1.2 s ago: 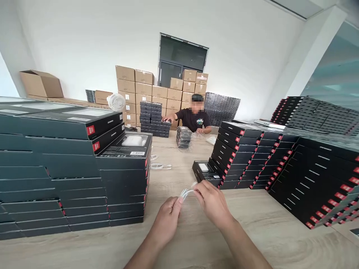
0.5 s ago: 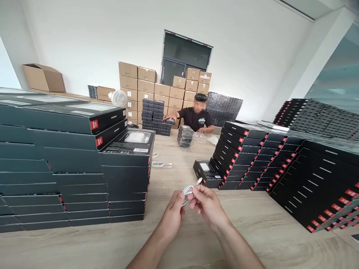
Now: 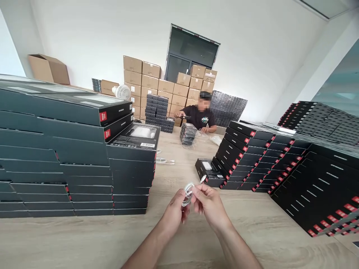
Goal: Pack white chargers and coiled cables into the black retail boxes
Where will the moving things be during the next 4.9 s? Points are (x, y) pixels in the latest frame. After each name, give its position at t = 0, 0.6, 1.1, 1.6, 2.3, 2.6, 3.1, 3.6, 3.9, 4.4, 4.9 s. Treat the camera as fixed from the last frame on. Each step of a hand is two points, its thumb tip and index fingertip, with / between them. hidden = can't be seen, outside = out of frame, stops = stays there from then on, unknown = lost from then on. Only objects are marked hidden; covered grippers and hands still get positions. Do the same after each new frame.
white coiled cable: (188, 194) (187, 198) (181, 197) (185, 201) (191, 206) (190, 198) (189, 202) (205, 212) stops
black retail box with charger picture: (209, 167) (209, 167) (209, 167) (209, 167) (209, 167) (209, 167) (209, 167) (209, 167) (207, 171) (203, 236) (208, 253)
left hand: (186, 189)/(190, 201) (190, 196)/(194, 199) (184, 194)/(182, 201) (185, 196)/(184, 201) (196, 204)/(197, 204) (193, 206)/(194, 199) (192, 200)/(194, 200) (186, 207)/(189, 204) (184, 192)/(185, 200) (205, 217)/(200, 192) (192, 258)/(204, 210)
right hand: (191, 187)/(191, 196) (192, 187)/(189, 195) (190, 189)/(186, 199) (191, 204)/(185, 214) (193, 186)/(186, 185) (195, 184)/(188, 182) (193, 184)/(188, 192) (215, 185)/(208, 173) (211, 189)/(203, 177) (211, 249)/(207, 216) (217, 262)/(205, 221)

